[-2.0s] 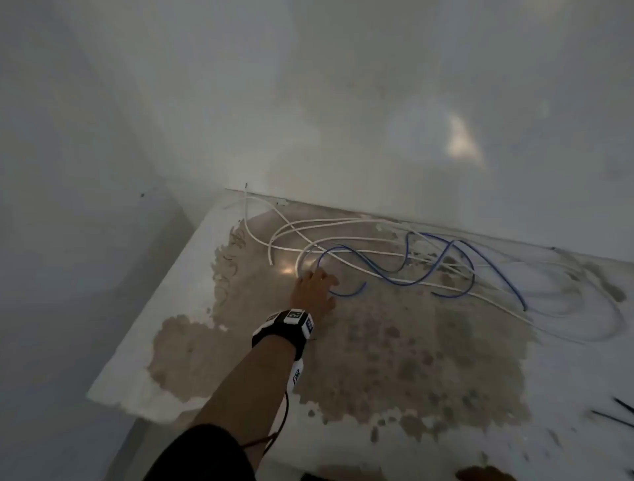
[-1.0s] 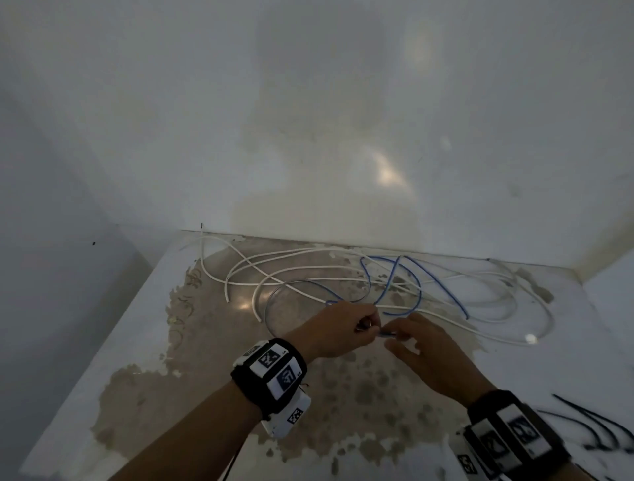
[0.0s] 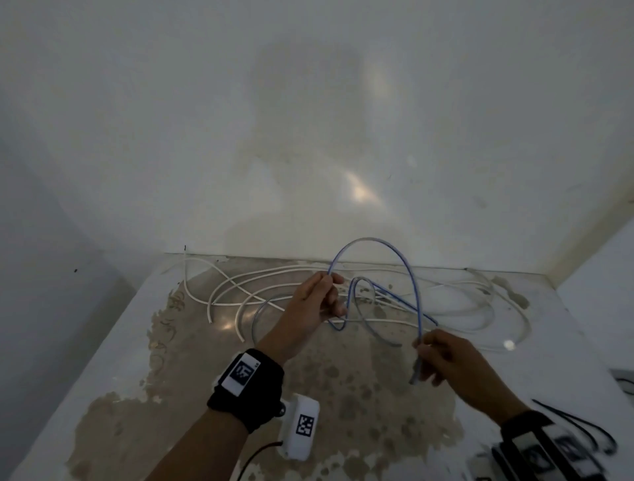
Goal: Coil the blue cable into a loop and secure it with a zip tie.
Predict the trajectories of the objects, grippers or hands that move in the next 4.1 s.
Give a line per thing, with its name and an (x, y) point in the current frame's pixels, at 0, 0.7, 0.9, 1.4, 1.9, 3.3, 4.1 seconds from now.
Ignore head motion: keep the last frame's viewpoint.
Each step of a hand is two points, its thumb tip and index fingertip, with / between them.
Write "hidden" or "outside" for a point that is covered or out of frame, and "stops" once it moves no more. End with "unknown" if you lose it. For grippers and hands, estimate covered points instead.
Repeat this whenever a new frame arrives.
blue cable: (357, 268) (363, 291) (380, 313) (400, 321) (369, 287) (402, 303) (411, 307)
left hand: (326, 281)/(340, 289) (344, 280)/(361, 278) (369, 290)/(387, 288) (381, 287)/(399, 299) (346, 235)/(358, 247) (397, 248)/(384, 271) (395, 278)/(393, 270)
right hand: (426, 349)/(419, 350) (390, 313)/(388, 311) (397, 296)/(399, 313) (416, 275)/(425, 306) (395, 343)/(391, 344) (440, 265)/(420, 245) (438, 272)/(425, 264)

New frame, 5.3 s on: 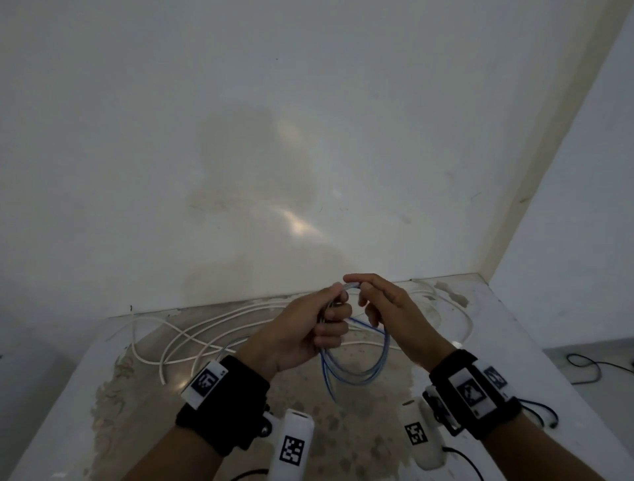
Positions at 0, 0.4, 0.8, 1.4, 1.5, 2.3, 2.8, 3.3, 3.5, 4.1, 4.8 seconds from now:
blue cable: (354, 339) (320, 285) (327, 299) (347, 321) (359, 320) (412, 349) (418, 362) (396, 367) (382, 352) (381, 357) (367, 374)
black zip tie: hidden hidden hidden hidden hidden hidden (546, 466) (541, 475) (508, 451) (398, 379) (357, 341)
left hand: (341, 287)/(347, 302) (287, 265)/(289, 279) (291, 284)/(301, 295) (325, 313)/(314, 288) (359, 340)/(360, 350) (404, 354)/(409, 379) (409, 364)/(415, 389) (387, 348)/(393, 376) (373, 344)/(378, 370) (369, 344)/(386, 380) (363, 342)/(371, 356)
right hand: (365, 283)/(347, 279) (357, 313)/(354, 349) (362, 305)/(343, 305) (376, 303)/(372, 316) (389, 302)/(387, 315) (481, 387)/(474, 396) outside outside outside (432, 386)/(425, 388) (401, 357)/(391, 359)

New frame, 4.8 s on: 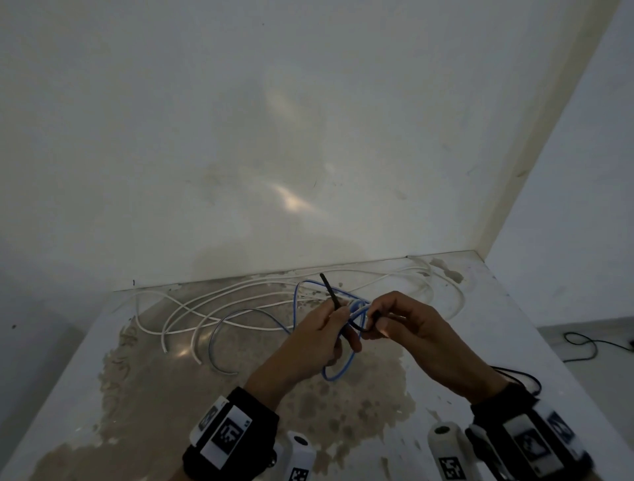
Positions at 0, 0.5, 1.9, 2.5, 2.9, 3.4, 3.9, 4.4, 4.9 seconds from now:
blue cable: (349, 337) (342, 352) (368, 340) (369, 345) (355, 369) (368, 357) (361, 376) (359, 380) (354, 378)
black zip tie: (341, 307) (348, 298) (372, 306) (369, 314) (362, 316) (366, 312) (367, 340) (360, 342) (363, 343)
left hand: (345, 307)/(354, 321) (342, 304)/(353, 281) (353, 311)/(364, 313) (352, 313)/(360, 322) (352, 312)/(357, 326) (362, 313)/(373, 317) (369, 311)/(381, 324) (359, 307)/(369, 330) (367, 313)/(363, 323)
right hand: (380, 321)/(370, 322) (366, 309)/(365, 299) (387, 298)/(378, 295) (381, 306)/(372, 305) (374, 313)/(370, 299) (373, 308)/(364, 299) (381, 298)/(386, 309) (372, 326)/(369, 316) (372, 314)/(370, 316)

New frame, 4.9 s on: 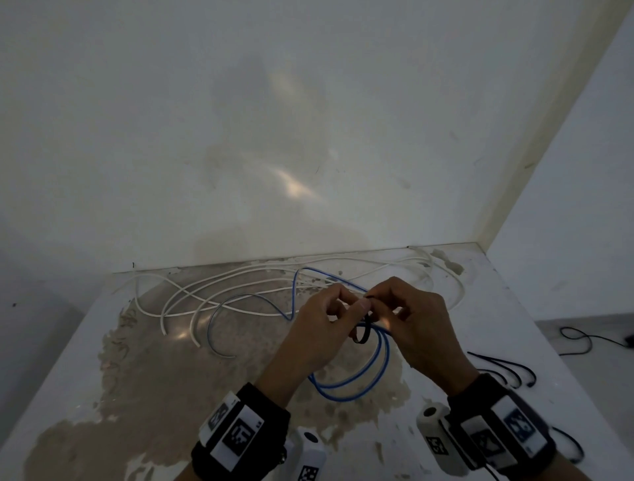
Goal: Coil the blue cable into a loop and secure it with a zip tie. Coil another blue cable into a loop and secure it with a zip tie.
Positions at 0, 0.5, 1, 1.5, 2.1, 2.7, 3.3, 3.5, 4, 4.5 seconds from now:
blue cable: (352, 364) (357, 347) (361, 347) (369, 349) (429, 422) (410, 429) (389, 416) stops
blue cable: (293, 303) (293, 303) (293, 303) (293, 303) (293, 303) (293, 303) (293, 303) (306, 277) (368, 295) (328, 269)
black zip tie: (362, 330) (380, 279) (379, 279) (374, 275) (416, 374) (376, 385) (374, 381) stops
left hand: (366, 300)/(363, 310) (368, 301)/(361, 315) (367, 301)/(366, 311) (368, 300)/(368, 312) (404, 378)/(403, 391) (375, 407)/(375, 398) (305, 321)/(281, 310) (312, 279)/(311, 285) (349, 254)/(357, 268) (291, 256)/(308, 256)
right hand: (372, 301)/(369, 303) (404, 255)/(402, 260) (377, 287)/(371, 287) (381, 280)/(371, 279) (428, 383)/(417, 390) (581, 477)/(566, 457) (508, 439)/(504, 422) (493, 432)/(492, 416) (368, 277)/(372, 250) (373, 285)/(366, 292)

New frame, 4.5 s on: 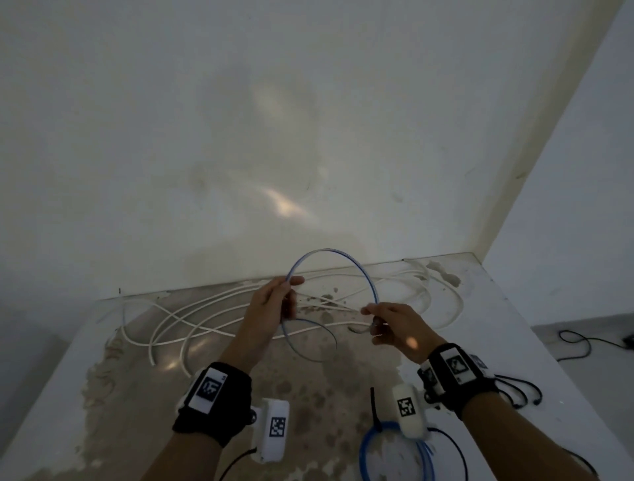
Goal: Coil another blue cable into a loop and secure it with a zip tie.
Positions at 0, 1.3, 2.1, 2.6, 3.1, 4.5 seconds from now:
blue cable: (322, 293) (308, 284) (289, 317) (290, 314) (306, 328) (304, 291)
left hand: (283, 282)/(301, 281) (287, 274)/(310, 277) (260, 280)/(261, 295) (241, 276)/(261, 288) (294, 294)/(289, 311) (271, 263)/(279, 277)
right hand: (370, 308)/(362, 314) (303, 327)/(314, 344) (334, 332)/(329, 331) (361, 330)/(372, 344) (329, 289)/(315, 277) (352, 292)/(357, 309)

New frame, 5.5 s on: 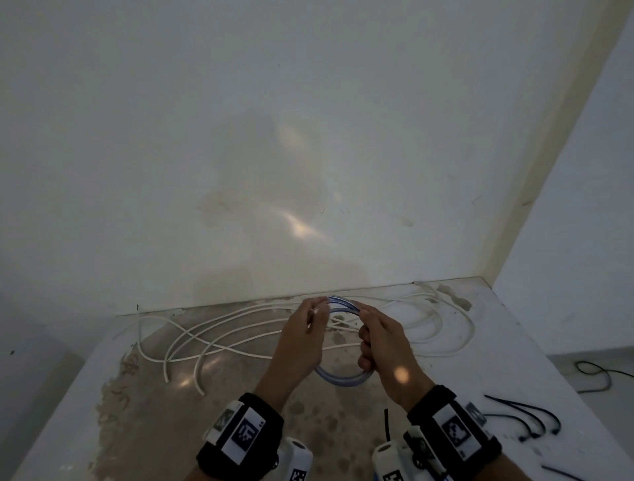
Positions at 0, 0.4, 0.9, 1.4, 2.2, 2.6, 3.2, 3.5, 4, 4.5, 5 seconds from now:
blue cable: (343, 340) (346, 342) (345, 347) (357, 357) (386, 346) (391, 353) (401, 358) (415, 379) (429, 393) (425, 410) (410, 377)
black zip tie: (561, 472) (561, 472) (561, 472) (561, 472) (561, 472) (561, 472) (561, 472) (561, 472) outside (608, 474) (629, 443)
left hand: (320, 304)/(330, 299) (326, 305)/(336, 308) (335, 309)/(340, 303) (343, 329)/(345, 307) (365, 324)/(376, 348) (368, 351)/(384, 350) (392, 314)/(398, 341) (408, 333)/(403, 359) (418, 352)/(413, 370) (415, 366)/(410, 388) (392, 336)/(392, 362)
right hand: (365, 310)/(346, 303) (366, 313)/(354, 296) (360, 321)/(349, 301) (359, 322)/(340, 324) (398, 316)/(388, 326) (414, 322)/(404, 332) (415, 322)/(398, 330) (457, 374)/(446, 350) outside outside (518, 407)/(507, 407)

